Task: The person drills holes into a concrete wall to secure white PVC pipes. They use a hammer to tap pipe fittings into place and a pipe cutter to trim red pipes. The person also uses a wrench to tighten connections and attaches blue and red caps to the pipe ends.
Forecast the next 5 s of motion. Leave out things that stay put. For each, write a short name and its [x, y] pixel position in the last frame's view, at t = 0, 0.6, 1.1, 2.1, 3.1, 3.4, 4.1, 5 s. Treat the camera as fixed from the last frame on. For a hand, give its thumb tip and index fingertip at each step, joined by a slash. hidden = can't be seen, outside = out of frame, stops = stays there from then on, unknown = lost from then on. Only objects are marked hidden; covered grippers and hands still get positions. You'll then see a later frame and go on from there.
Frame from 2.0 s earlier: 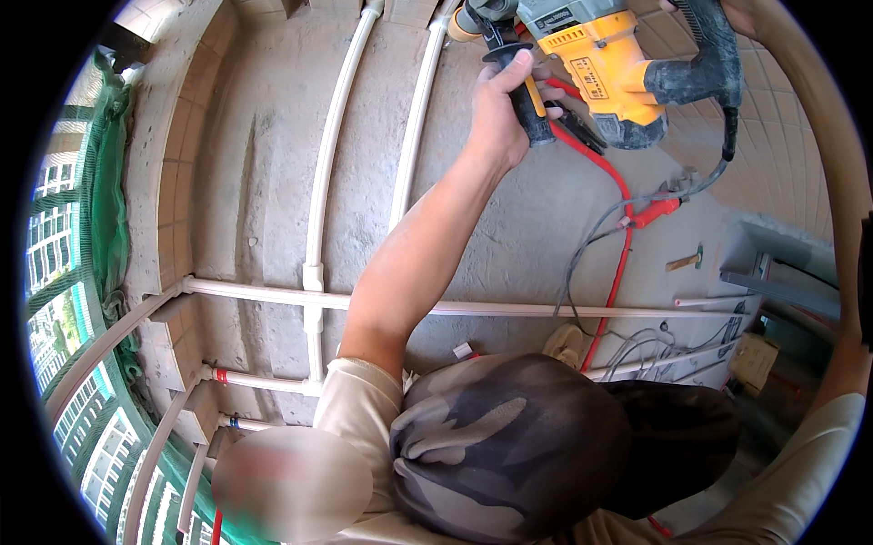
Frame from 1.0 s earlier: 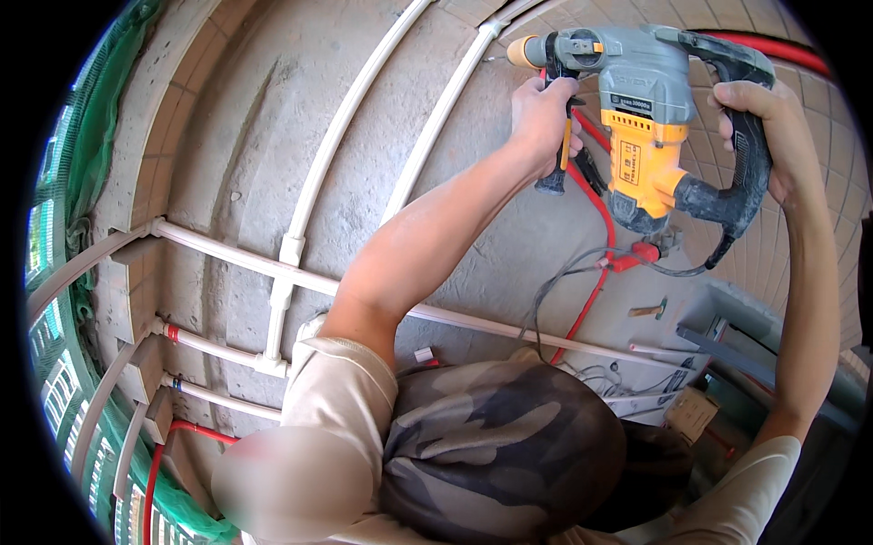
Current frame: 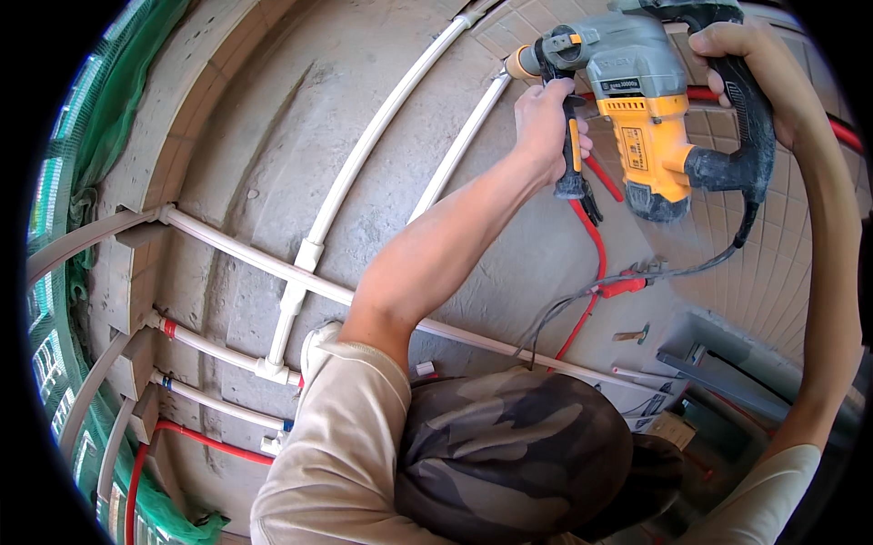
yellow and grey rotary hammer drill: [644, 109] [632, 106] [635, 114] [626, 95] [641, 139] [638, 158] [633, 132] [640, 186]
left hand: [567, 84]/[568, 99] [562, 85]/[561, 101] [563, 86]/[567, 105] [554, 79]/[561, 100] [574, 106]/[576, 122] [579, 117]/[578, 130] [567, 103]/[569, 115] [586, 136]/[579, 145]
right hand: [695, 37]/[697, 50] [689, 46]/[688, 57] [693, 54]/[696, 68] [674, 28]/[668, 28] [710, 102]/[706, 108] [707, 129]/[700, 139] [692, 88]/[686, 91] [717, 179]/[709, 186]

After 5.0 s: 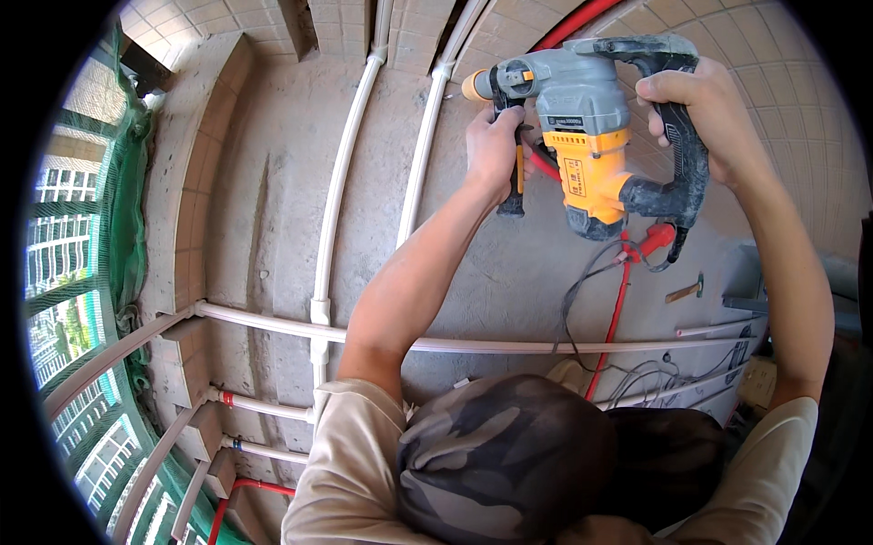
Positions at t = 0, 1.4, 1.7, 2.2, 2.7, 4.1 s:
yellow and grey rotary hammer drill: [587, 136] [572, 154] [543, 103] [534, 72] stops
left hand: [519, 112]/[522, 123] [507, 127]/[509, 139] [486, 102]/[498, 112] [484, 86]/[494, 98] [485, 90]/[492, 101] [497, 121]/[478, 92]
right hand: [649, 85]/[649, 98] [631, 109]/[628, 120] [555, 24]/[543, 18] outside outside outside/[536, 0]

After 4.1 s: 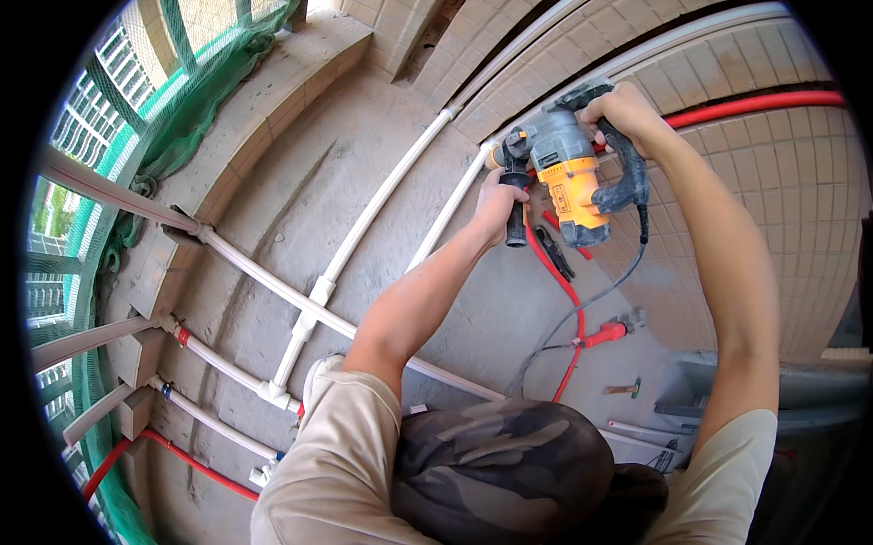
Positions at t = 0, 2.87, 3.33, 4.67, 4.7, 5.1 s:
yellow and grey rotary hammer drill: [569, 169] [519, 335] stops
white pipe valve fitting: [263, 476] [263, 476] [263, 476] [302, 471] [338, 465] [380, 338]
left hand: [524, 194]/[515, 169] [267, 404]/[248, 380] [361, 544]/outside [322, 502]/[255, 440] [357, 501]/[297, 431] [365, 367]/[367, 313]
right hand: [588, 114]/[592, 120] [530, 372]/[525, 366] [512, 344]/[504, 338] [561, 356]/[549, 345] [556, 365]/[538, 350] [527, 414]/[514, 401]

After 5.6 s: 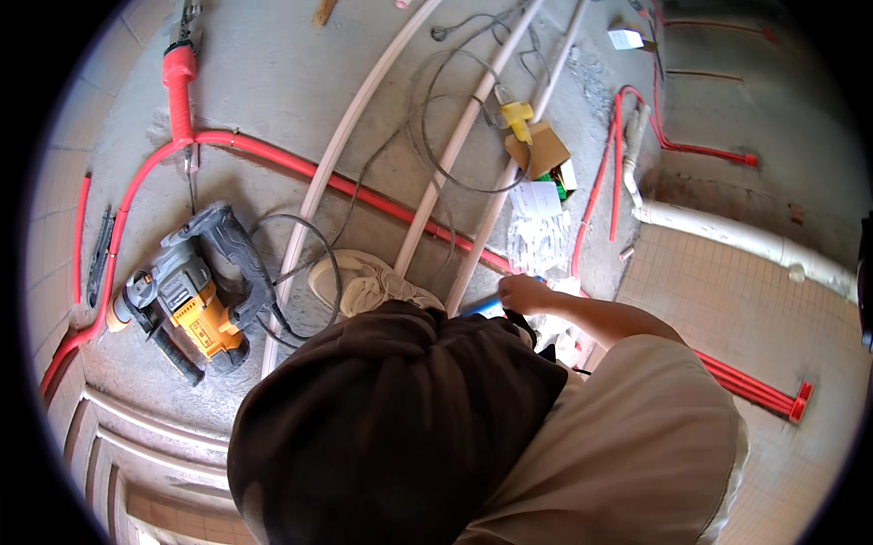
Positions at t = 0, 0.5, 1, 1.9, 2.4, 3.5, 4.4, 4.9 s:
block of green wall plugs: hidden [547, 180] [486, 116] [273, 150] [283, 96] [268, 92] stops
left hand: [313, 488]/[307, 487] [291, 488]/[290, 491] [249, 254]/[215, 197] [277, 160]/[272, 142] [280, 103]/[278, 90] [237, 121]/[256, 107] [280, 152]/[289, 153] [284, 125]/[289, 131]
right hand: [505, 294]/[505, 293] [541, 181]/[546, 176] [492, 122]/[479, 117] [276, 138]/[267, 134] [284, 87]/[276, 93] [255, 118]/[246, 120] [298, 158]/[288, 148] [306, 112]/[302, 98]

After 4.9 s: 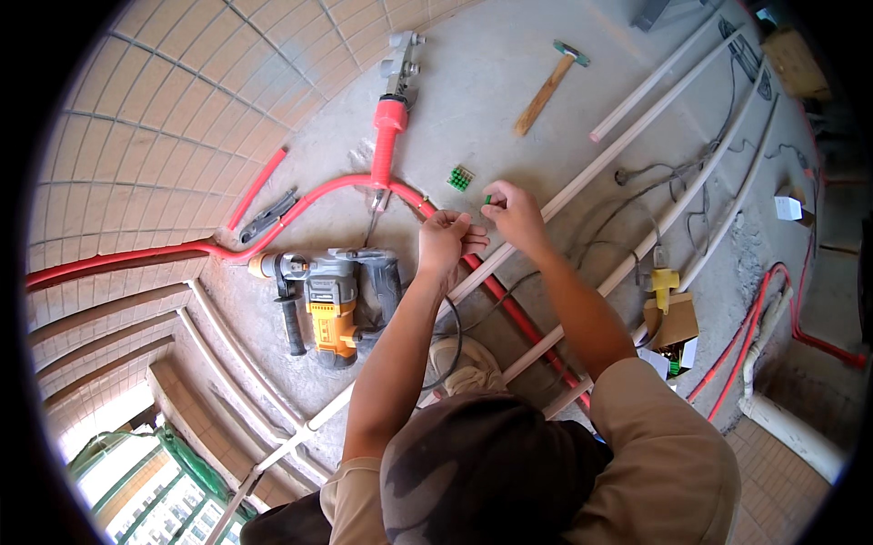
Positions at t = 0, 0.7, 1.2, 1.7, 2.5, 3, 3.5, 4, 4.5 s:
wooden-handled hammer: [547, 90] [547, 90] [577, 73] [265, 178] [222, 306] [218, 310] [211, 297] [218, 301] [240, 318]
single green wall plug: [488, 200] [437, 242] [278, 295] [197, 327] [209, 284] [210, 289] hidden hidden hidden
single green wall plug: hidden hidden hidden hidden hidden [196, 304] [196, 342] [192, 331] [196, 323]
left hand: [465, 213]/[467, 219] [426, 220]/[435, 223] [236, 421]/[236, 419] [199, 327]/[199, 326] [214, 286]/[215, 279] [199, 297]/[201, 293] [195, 338]/[196, 332] [194, 335]/[193, 332] [195, 326]/[192, 323]
right hand: [487, 209]/[487, 194] [477, 200]/[478, 180] [567, 85]/[569, 90] [290, 228]/[307, 231] [247, 335]/[253, 335] [245, 335]/[257, 327] [240, 327]/[248, 317] [246, 330]/[253, 317] [268, 344]/[271, 331]

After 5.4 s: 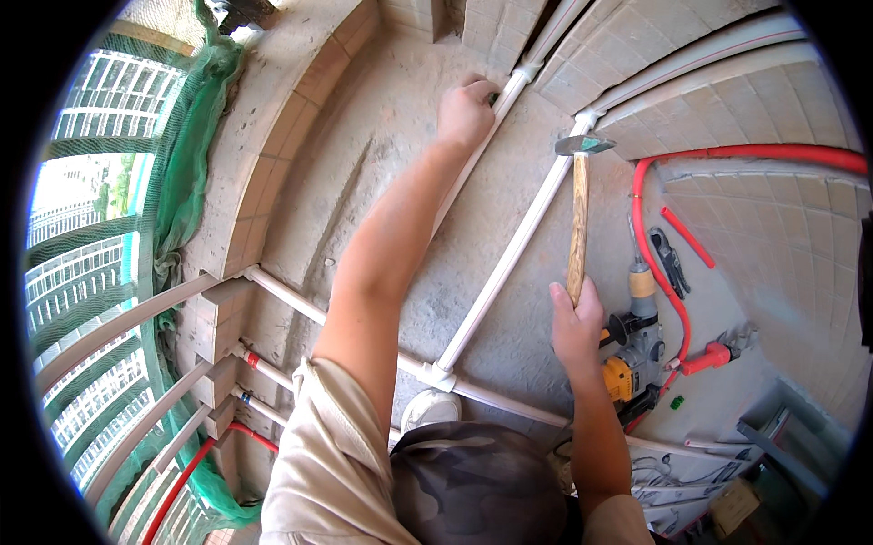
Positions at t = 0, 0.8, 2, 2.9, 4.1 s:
wooden-handled hammer: [578, 225] [547, 139] [542, 134] [624, 438] [646, 427]
single green wall plug: [492, 98] hidden hidden hidden [583, 301]
black-handled pliers: [668, 262] [668, 262] [668, 262] [668, 262] [651, 241]
left hand: [488, 98]/[494, 93] [502, 138]/[492, 133] [502, 135]/[488, 134] [556, 273]/[565, 266] [657, 230]/[659, 217]
right hand: [558, 286]/[564, 277] [544, 184]/[560, 189] [534, 188]/[548, 188] [607, 480]/[619, 478] [660, 280]/[663, 270]

